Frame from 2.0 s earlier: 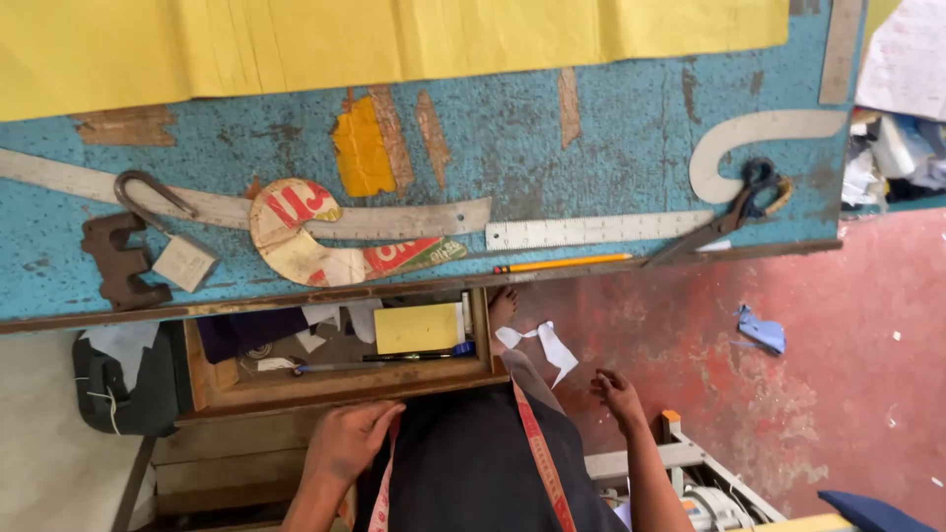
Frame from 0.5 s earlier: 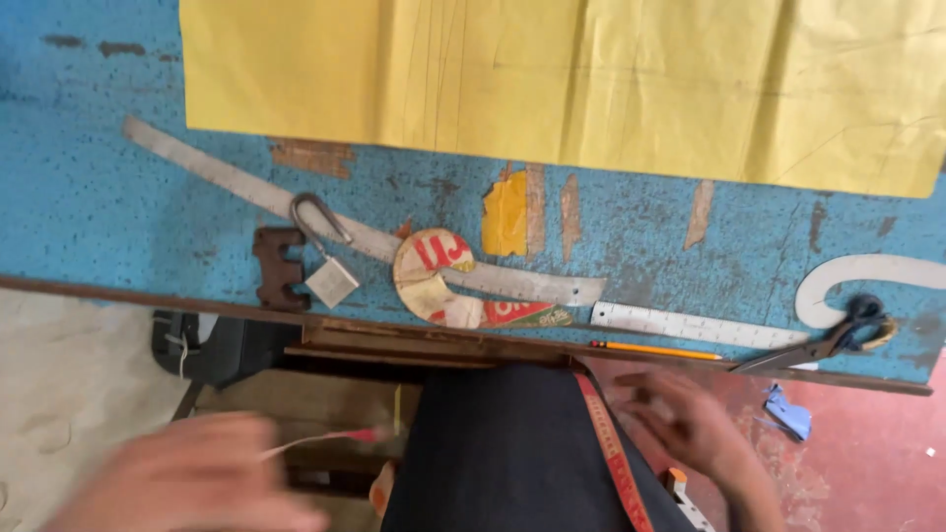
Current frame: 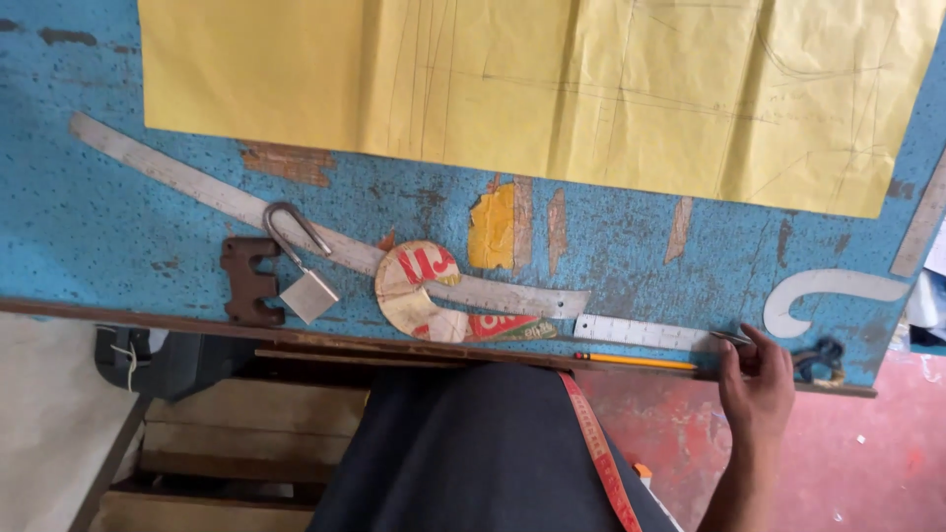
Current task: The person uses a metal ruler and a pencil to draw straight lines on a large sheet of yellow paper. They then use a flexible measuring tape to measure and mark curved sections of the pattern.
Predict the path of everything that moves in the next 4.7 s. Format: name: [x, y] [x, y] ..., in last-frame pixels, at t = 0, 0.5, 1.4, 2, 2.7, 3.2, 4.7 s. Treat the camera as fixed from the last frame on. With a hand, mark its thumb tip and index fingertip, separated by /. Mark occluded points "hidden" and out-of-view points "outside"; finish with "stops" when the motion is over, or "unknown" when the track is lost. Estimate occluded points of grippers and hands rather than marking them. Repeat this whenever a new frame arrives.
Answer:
short straight metal ruler: [668, 335] [668, 335] [683, 323] [744, 138] [787, 103] [788, 102] [679, 221]
yellow pencil: [639, 361] [621, 353] [771, 330] [773, 295] [913, 227] [783, 168] [758, 283]
dark-handled tailor's scissors: [788, 356] [794, 349] [791, 340] [796, 305] [923, 311] stops
right hand: [727, 342]/[744, 322] [631, 358]/[636, 336] [750, 354]/[769, 332] [737, 313]/[756, 292] [898, 207]/[809, 222] [760, 156]/[743, 145] [724, 291]/[728, 273]

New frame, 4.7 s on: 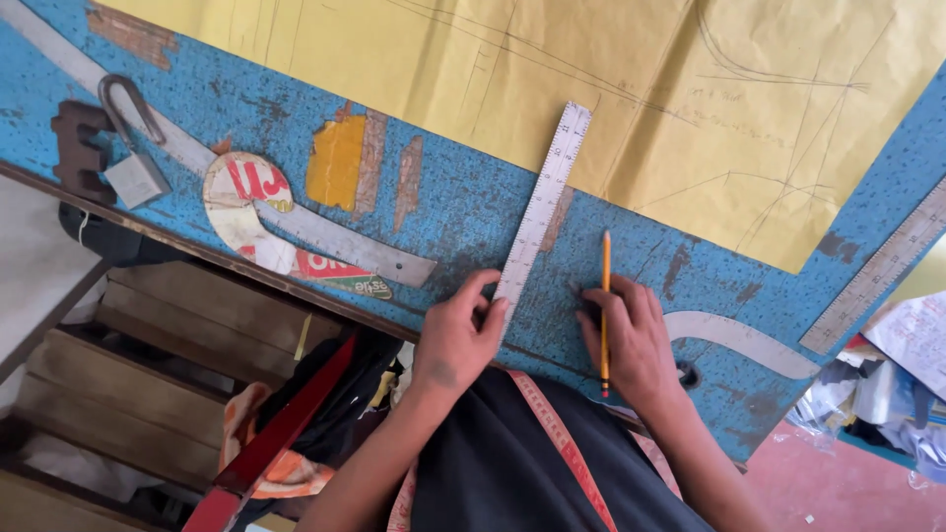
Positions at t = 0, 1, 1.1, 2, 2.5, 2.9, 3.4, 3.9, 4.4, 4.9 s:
short straight metal ruler: [538, 216] [436, 184] [444, 188] [543, 218] [544, 218] [539, 212] [540, 211] [540, 213] [541, 215] [511, 177]
yellow pencil: [606, 310] [697, 255] [711, 247] [660, 169] [689, 162] [689, 162] [686, 162] [683, 163] [676, 166] [683, 161]
left hand: [505, 302]/[501, 277] [423, 272]/[413, 241] [432, 273]/[424, 243] [506, 305]/[506, 275] [506, 304]/[506, 276] [506, 302]/[503, 274] [504, 302]/[503, 274] [503, 303]/[503, 273] [502, 303]/[502, 272] [508, 255]/[499, 226]
right hand: [583, 311]/[589, 292] [666, 226]/[640, 211] [678, 217]/[653, 191] [629, 140]/[625, 108] [631, 129]/[623, 121] [632, 127]/[624, 124] [629, 130]/[621, 124] [625, 130]/[617, 125] stops

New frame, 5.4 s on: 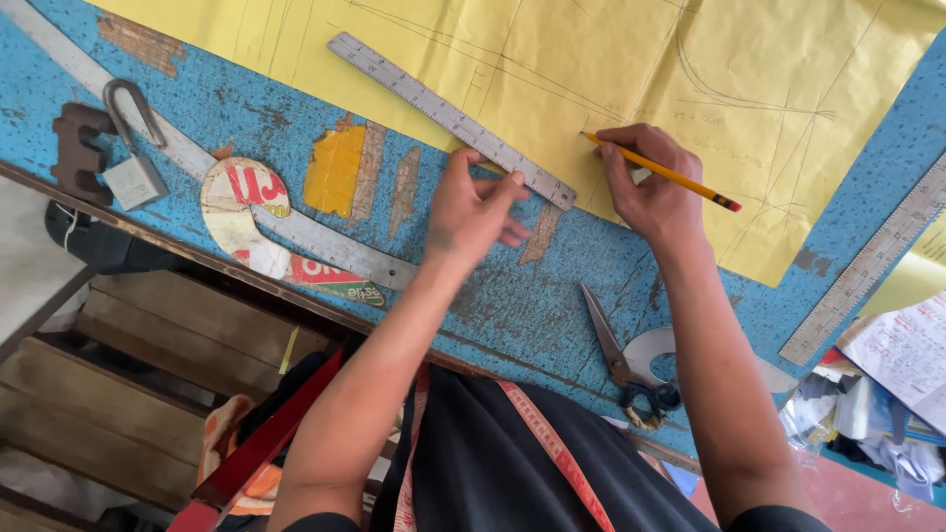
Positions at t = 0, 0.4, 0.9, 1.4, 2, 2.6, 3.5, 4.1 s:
short straight metal ruler: [452, 120] [464, 120] [484, 110] [482, 107] [486, 108] [473, 104] [507, 113] [509, 113]
yellow pencil: [661, 170] [654, 148] [646, 156] [645, 142] [629, 138] [546, 119] [555, 59] [556, 70]
left hand: [517, 173]/[489, 160] [496, 140]/[404, 63] [520, 124]/[419, 64] [521, 126]/[421, 63] [523, 128]/[423, 66] [523, 125]/[418, 64] [543, 138]/[452, 63] [548, 136]/[456, 66]
right hand: [605, 144]/[594, 137] [598, 134]/[600, 143] [596, 136]/[600, 145] [580, 128]/[575, 123] [573, 129]/[567, 124] [509, 101]/[495, 81] [501, 66]/[493, 75] [510, 75]/[497, 77]

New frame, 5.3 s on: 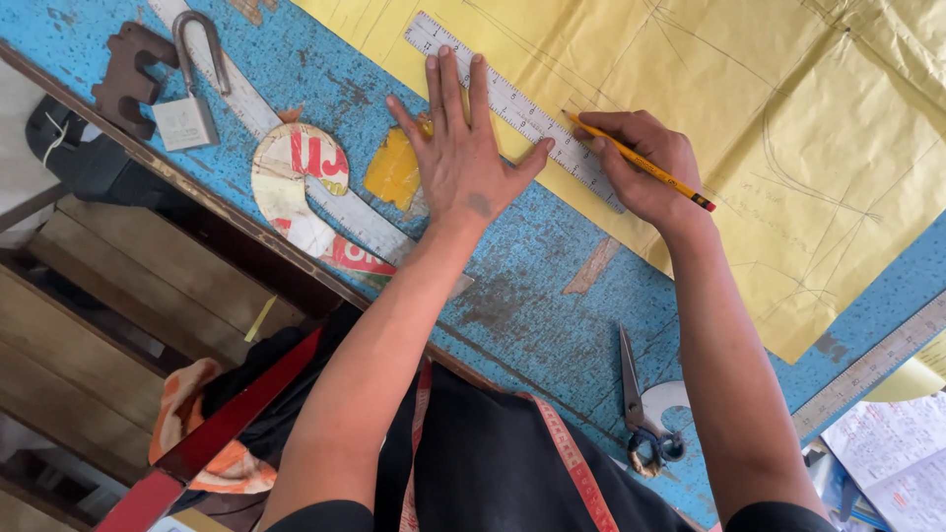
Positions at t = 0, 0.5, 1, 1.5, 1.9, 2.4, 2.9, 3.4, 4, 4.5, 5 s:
short straight metal ruler: [517, 111] [477, 67] [461, 52] [455, 51] [450, 51] [461, 55] [501, 97] stops
yellow pencil: [639, 160] [628, 146] [627, 143] [596, 117] outside [659, 138] [625, 141] [509, 12] [513, 25] stops
left hand: [552, 139]/[475, 55] [510, 87]/[404, 5] [492, 71]/outside [491, 73]/outside [487, 72]/outside [490, 73]/outside [495, 91]/[438, 33] stops
right hand: [597, 138]/[580, 118] [589, 127]/[573, 118] [586, 125]/[572, 118] [549, 100]/[541, 78] outside [602, 116]/[596, 111] [588, 120]/[577, 96] [460, 2]/outside [474, 7]/outside [471, 19]/[452, 10] [472, 18]/[451, 8]

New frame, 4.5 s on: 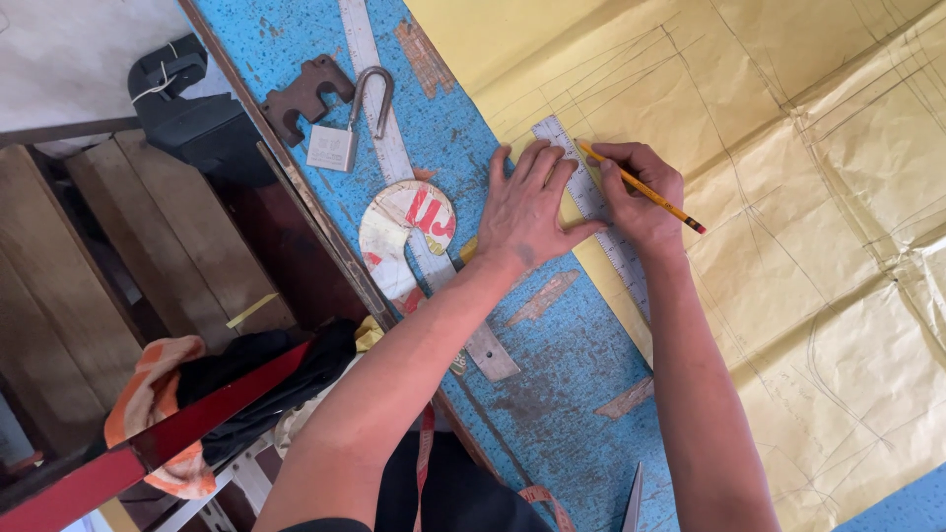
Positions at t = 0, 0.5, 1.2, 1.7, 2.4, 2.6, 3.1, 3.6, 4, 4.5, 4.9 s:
short straight metal ruler: [605, 226] [603, 227] [617, 218] [617, 219] [613, 201] [588, 156] [572, 130] [586, 131] [679, 204] [684, 348] [679, 360]
yellow pencil: [640, 186] [640, 187] [650, 155] [650, 190] [659, 417] [637, 389] [617, 374] [573, 422] [638, 464] [677, 457] [674, 456]
left hand: [602, 224]/[575, 167] [606, 224]/[577, 166] [619, 219]/[561, 151] [620, 219]/[563, 153] [620, 199]/[578, 115] [595, 155]/[579, 65] [578, 172]/[571, 69] [583, 190]/[591, 69] [628, 228]/[739, 186] [667, 308]/[719, 395] [670, 316]/[707, 410]
right hand: [607, 163]/[594, 151] [607, 163]/[593, 148] [604, 149]/[587, 147] [611, 172]/[598, 159] [651, 374]/[648, 349] [631, 350]/[629, 329] [614, 336]/[619, 317] [587, 389]/[605, 372] [655, 442]/[676, 445] [695, 446]/[709, 453] [689, 445]/[711, 457]

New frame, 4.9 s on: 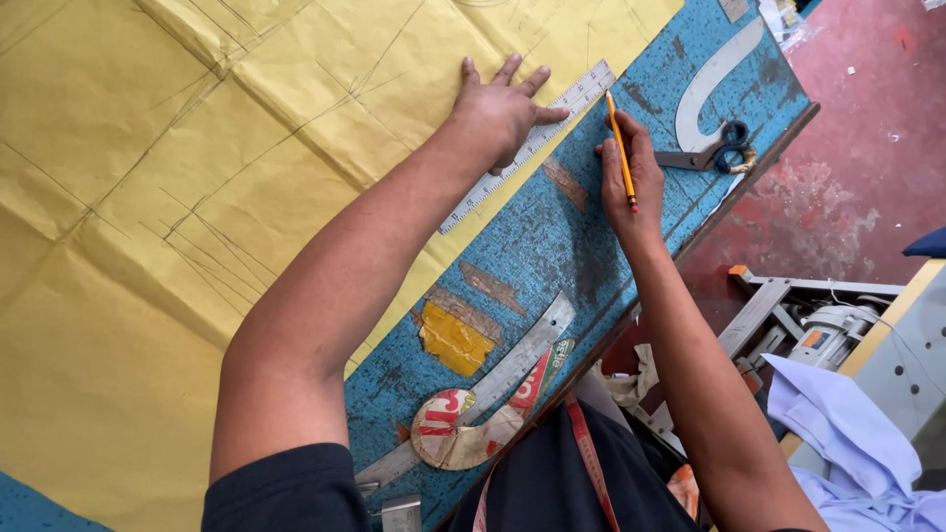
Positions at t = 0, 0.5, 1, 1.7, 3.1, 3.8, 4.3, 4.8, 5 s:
short straight metal ruler: [525, 148] [528, 149] [532, 149] [531, 149] [533, 151] [542, 147] [464, 209] [436, 246] [437, 245]
yellow pencil: [621, 151] [620, 150] [616, 152] [615, 151] [614, 144] [520, 273] [524, 271] [506, 280] [450, 353]
left hand: [484, 166]/[567, 112] [489, 176]/[567, 113] [495, 183]/[568, 113] [492, 180]/[567, 113] [489, 174]/[567, 112] [569, 141]/[550, 117] [420, 223]/[500, 170] [387, 251]/[468, 209] [396, 260]/[468, 209]
right hand: [609, 140]/[615, 113] [608, 140]/[615, 114] [606, 142]/[612, 113] [604, 142]/[612, 113] [602, 136]/[612, 107] [505, 264]/[493, 236] [508, 257]/[491, 236] [489, 273]/[474, 247] [436, 338]/[421, 313]

